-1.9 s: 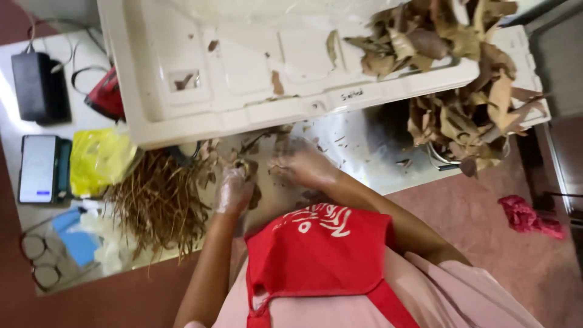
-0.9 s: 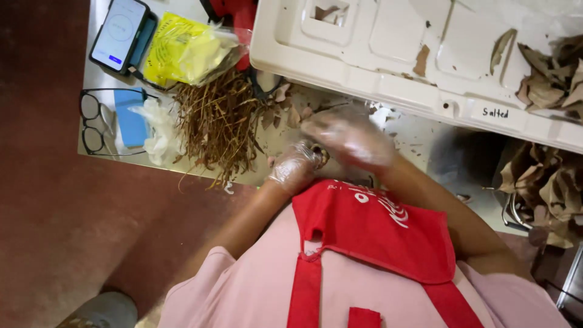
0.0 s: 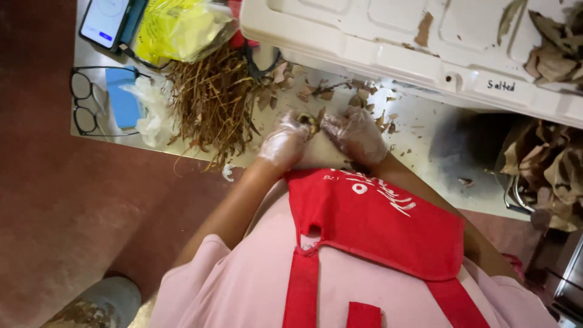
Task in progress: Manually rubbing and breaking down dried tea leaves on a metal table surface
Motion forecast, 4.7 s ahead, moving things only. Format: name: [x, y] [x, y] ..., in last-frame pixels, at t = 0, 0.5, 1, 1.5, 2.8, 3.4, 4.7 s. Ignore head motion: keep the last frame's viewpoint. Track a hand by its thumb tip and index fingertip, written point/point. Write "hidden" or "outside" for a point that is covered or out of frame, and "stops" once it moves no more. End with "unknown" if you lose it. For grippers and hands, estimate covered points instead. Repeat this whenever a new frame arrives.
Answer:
left hand: [311, 128]/[297, 112] [315, 127]/[307, 121] [317, 121]/[310, 117] [313, 127]/[306, 122] [313, 119]/[309, 115] [308, 131]/[303, 132] [308, 129]/[312, 129]
right hand: [322, 126]/[324, 124] [335, 130]/[333, 124] [330, 128]/[335, 124] [332, 131]/[331, 126] [334, 130]/[333, 128] [332, 130]/[328, 128] [331, 122]/[334, 120]

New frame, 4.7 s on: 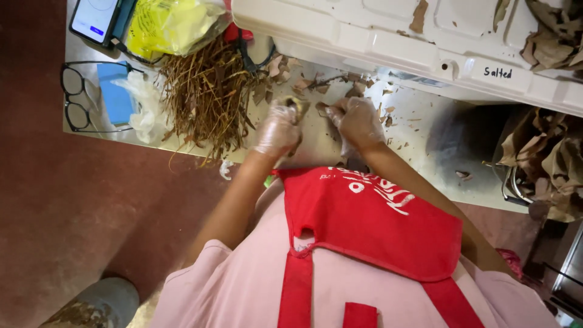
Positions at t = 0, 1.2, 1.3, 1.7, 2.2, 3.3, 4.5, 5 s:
stained yellowish-brown rag: [296, 108] [297, 104] [304, 113] [310, 115] [311, 117] [319, 106] [315, 112] [312, 108]
dried brown leaf: [323, 108] [323, 114] [321, 112] [322, 113] [323, 113] [327, 120] [326, 121] [324, 116]
left hand: [304, 121]/[308, 121] [298, 114]/[297, 117] [303, 120]/[299, 119] [312, 123]/[306, 121] [314, 121]/[308, 121] [317, 114]/[317, 114] [313, 119]/[313, 113] [307, 120]/[311, 118]
right hand: [327, 113]/[330, 111] [335, 111]/[331, 104] [328, 114]/[334, 112] [331, 126]/[335, 123] [332, 127]/[340, 114] [338, 131]/[332, 114] [325, 133]/[347, 122] [330, 135]/[335, 124]

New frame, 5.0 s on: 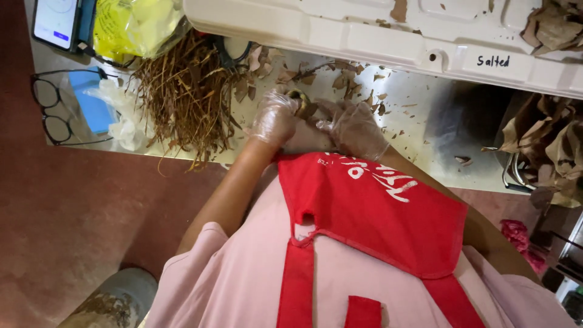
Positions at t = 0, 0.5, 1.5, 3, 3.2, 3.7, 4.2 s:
stained yellowish-brown rag: [299, 101] [292, 112] [293, 110] [301, 113] [262, 112] [218, 123] [247, 115]
left hand: [294, 114]/[298, 111] [298, 118]/[294, 108] [297, 119]/[296, 114] [299, 127]/[297, 132] [271, 120]/[269, 107] [225, 121]/[214, 109] [256, 110]/[251, 100]
right hand: [316, 132]/[322, 119] [304, 119]/[308, 103] [316, 116]/[329, 110] outside [417, 125]/[400, 125] [268, 92]/[279, 87] [285, 105]/[295, 103]

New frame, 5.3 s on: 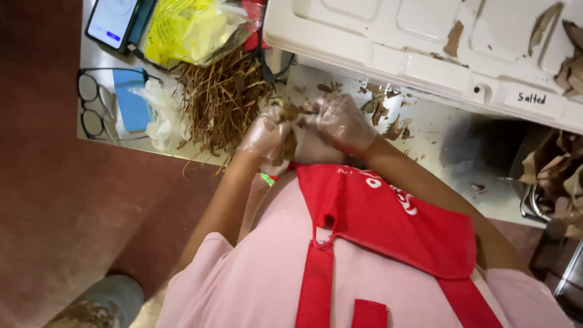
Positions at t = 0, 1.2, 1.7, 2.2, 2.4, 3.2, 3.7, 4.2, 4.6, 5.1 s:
stained yellowish-brown rag: [285, 120] [318, 129] [325, 133] [329, 132] [326, 131] [306, 136] [316, 138] [329, 136] [337, 142] [335, 136]
dried brown leaf: [304, 113] [338, 131] [338, 134] [345, 138] [340, 134] [340, 130] [345, 128] [350, 145] [355, 147] [348, 143]
left hand: [293, 128]/[296, 125] [323, 149]/[329, 140] [327, 143]/[329, 138] [322, 139]/[323, 140] [320, 143]/[318, 139] [311, 148]/[303, 145] [324, 149]/[328, 147] [333, 150]/[335, 132] [341, 151]/[343, 142] [338, 143]/[332, 138]
right hand: [302, 128]/[314, 126] [350, 137]/[350, 135] [361, 163]/[340, 140] [367, 153]/[351, 131] [365, 150]/[354, 143] [348, 145]/[347, 132] [350, 135]/[352, 131] [370, 146]/[368, 138] [370, 142]/[366, 147] [360, 149]/[359, 152]

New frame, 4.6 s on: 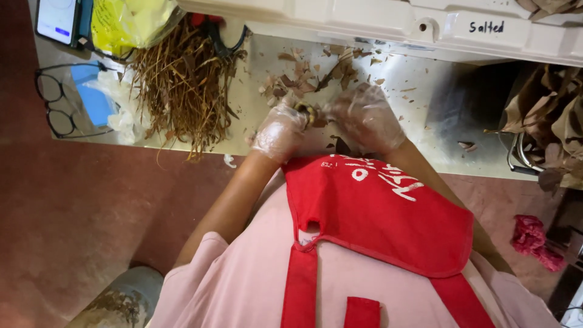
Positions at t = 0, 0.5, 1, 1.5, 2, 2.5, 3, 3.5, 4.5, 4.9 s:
stained yellowish-brown rag: [306, 114] [306, 108] [306, 106] [272, 109] [280, 112] [292, 100] [242, 92] [246, 106] [276, 91] [275, 89]
dried brown leaf: [320, 117] [317, 114] [317, 113] [315, 110] [320, 103] [331, 117] hidden hidden hidden hidden
left hand: [311, 123]/[312, 113] [310, 115]/[303, 111] [307, 103]/[298, 102] [273, 123]/[280, 119] [285, 126]/[288, 124] [293, 114]/[296, 109] [247, 95]/[257, 82] [255, 109]/[260, 110] [272, 101]/[270, 89] [273, 116]/[278, 109]
right hand: [327, 108]/[325, 114] [325, 119]/[326, 122] [333, 122]/[328, 129] [313, 127]/[320, 110] [314, 112]/[324, 106] [327, 125]/[329, 123] outside [301, 103]/[283, 93] [302, 116]/[291, 112] [302, 124]/[291, 112]

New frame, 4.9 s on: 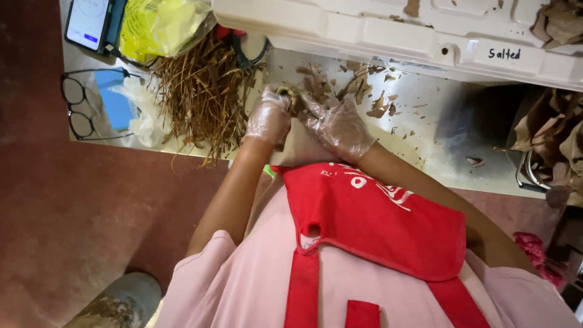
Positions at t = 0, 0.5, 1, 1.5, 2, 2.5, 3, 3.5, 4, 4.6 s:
stained yellowish-brown rag: [290, 98] [272, 118] [273, 113] [274, 115] [287, 109] [277, 104] [296, 109] [304, 113] [273, 104] [238, 121]
dried brown leaf: [302, 108] [301, 105] [300, 104] [298, 108] [302, 112] [303, 105] [311, 111] [314, 117] [316, 117] [276, 117]
left hand: [286, 124]/[291, 118] [279, 123]/[278, 124] [281, 115]/[281, 105] [284, 118]/[284, 111] [300, 114]/[301, 102] [289, 101]/[287, 91] [297, 129]/[301, 122] [297, 124]/[299, 126] [285, 105]/[286, 97] [242, 108]/[240, 98]
right hand: [315, 133]/[304, 122] [306, 128]/[302, 116] [298, 114]/[310, 93] [294, 117]/[310, 97] [309, 118]/[314, 103] [312, 109]/[313, 106] [328, 120]/[329, 119] [332, 139]/[317, 126] [323, 129]/[321, 126] [295, 122]/[292, 115]

